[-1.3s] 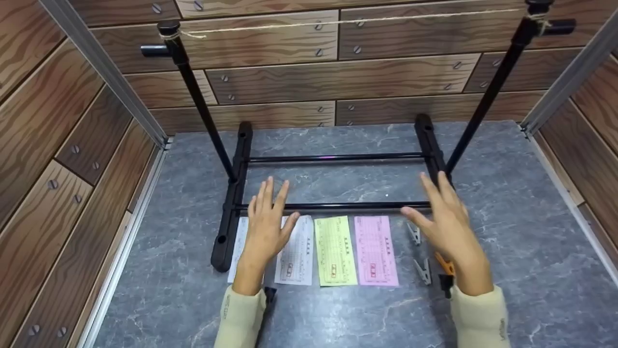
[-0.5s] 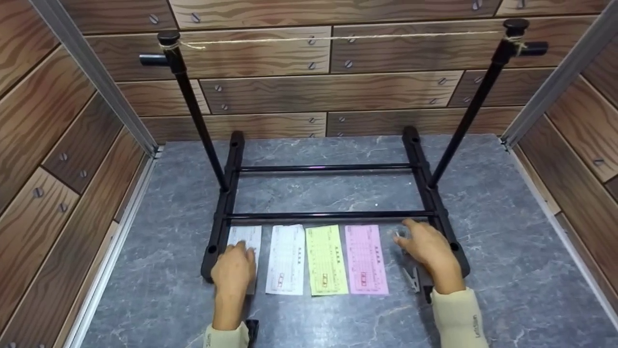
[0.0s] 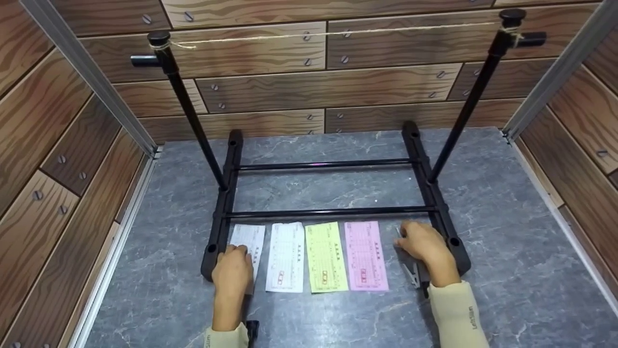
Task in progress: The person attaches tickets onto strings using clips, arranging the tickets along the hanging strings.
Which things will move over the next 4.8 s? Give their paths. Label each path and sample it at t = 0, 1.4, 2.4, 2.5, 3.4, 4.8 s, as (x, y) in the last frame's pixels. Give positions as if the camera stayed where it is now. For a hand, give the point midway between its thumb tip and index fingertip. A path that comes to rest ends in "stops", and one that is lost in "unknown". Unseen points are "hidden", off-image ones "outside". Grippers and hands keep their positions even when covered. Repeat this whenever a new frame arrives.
white paper ticket: (247, 251) (251, 259) (246, 259) (245, 258) (237, 257) (239, 228)
gray clothespin: (401, 233) (398, 224) (393, 219) stops
left hand: (259, 255) (253, 274) (245, 264) (246, 263) (255, 255) (252, 222)
right hand: (405, 243) (400, 223) (396, 220) stops

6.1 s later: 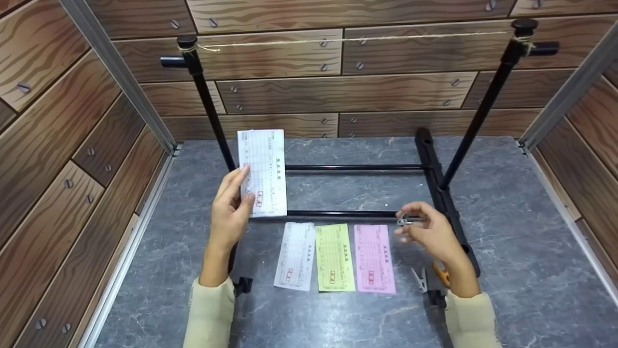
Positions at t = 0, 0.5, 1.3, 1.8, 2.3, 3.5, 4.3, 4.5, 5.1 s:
white paper ticket: (264, 173) (262, 165) (257, 140) (254, 123) (254, 106) (254, 91) (257, 89) stops
gray clothespin: (406, 221) (401, 219) (405, 207) (419, 188) (417, 174) (382, 137) (325, 95) (303, 73) (260, 41)
left hand: (262, 186) (260, 178) (256, 155) (254, 139) (254, 123) (255, 107) stops
right hand: (409, 222) (405, 220) (411, 208) (424, 191) (420, 177) (387, 144) (340, 100) (320, 81) (271, 40)

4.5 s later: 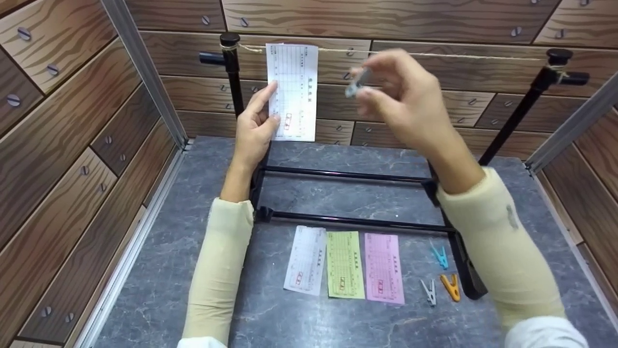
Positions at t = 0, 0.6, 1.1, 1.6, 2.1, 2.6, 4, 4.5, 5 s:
gray clothespin: (356, 82) (313, 48) (304, 40) (294, 45) (290, 42) stops
left hand: (288, 108) (290, 110) (292, 110) (292, 110) (290, 110) (290, 110) (288, 163) (287, 194) (294, 214)
right hand: (366, 91) (318, 47) (312, 32) (299, 38) (295, 39) (293, 36) (366, 64) (395, 105) (410, 153)

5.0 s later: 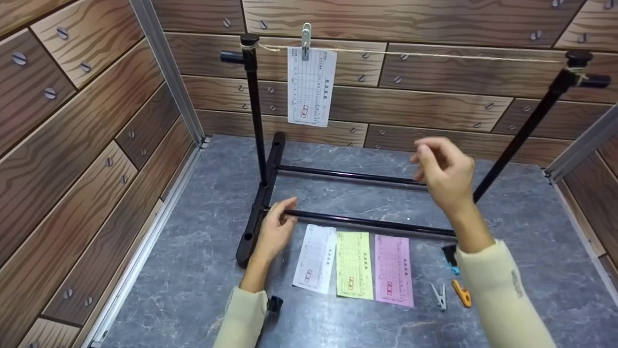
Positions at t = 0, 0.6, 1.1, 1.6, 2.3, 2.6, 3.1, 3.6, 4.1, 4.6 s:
blue clothespin: (455, 269) (455, 269) hidden hidden (440, 256) (440, 256) (437, 258) (436, 258) (435, 251) (435, 247)
left hand: (305, 212) (309, 232) (312, 242) (319, 255) (316, 256) (314, 258) (310, 258) stops
right hand: (423, 153) (446, 201) (440, 238) (448, 251) (447, 256) (445, 258) (443, 259) (441, 257) (439, 253) (439, 249)

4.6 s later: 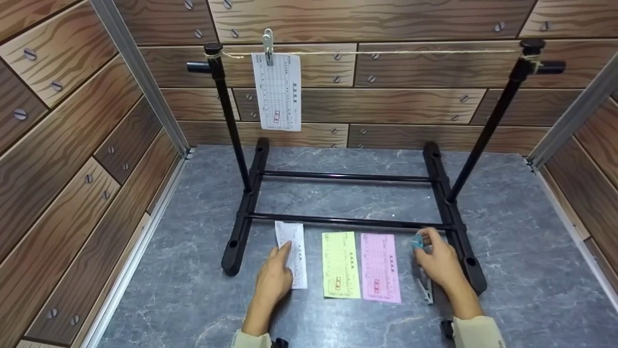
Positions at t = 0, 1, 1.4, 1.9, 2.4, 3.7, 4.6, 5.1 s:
white paper ticket: (293, 254) (294, 256) (292, 258) (298, 248) (300, 237) (318, 188) (325, 166) (328, 147)
left hand: (296, 257) (293, 256) (293, 252) (298, 241) (300, 234) (315, 189) (321, 168) (325, 152)

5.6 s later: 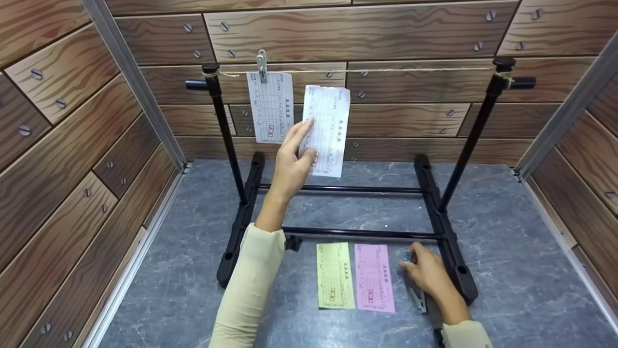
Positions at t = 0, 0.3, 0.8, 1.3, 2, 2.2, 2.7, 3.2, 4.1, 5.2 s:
white paper ticket: (324, 131) (323, 122) (321, 113) (324, 116) stops
blue clothespin: (408, 256) (407, 256) (407, 256) (407, 256) (407, 256) (407, 256) (410, 225) (407, 178) (368, 113) (334, 70)
left hand: (322, 141) (321, 133) (320, 126) (323, 129) (322, 125) stops
right hand: (412, 262) (412, 262) (412, 262) (412, 262) (411, 262) (410, 260) (410, 227) (406, 182) (369, 120) (341, 64)

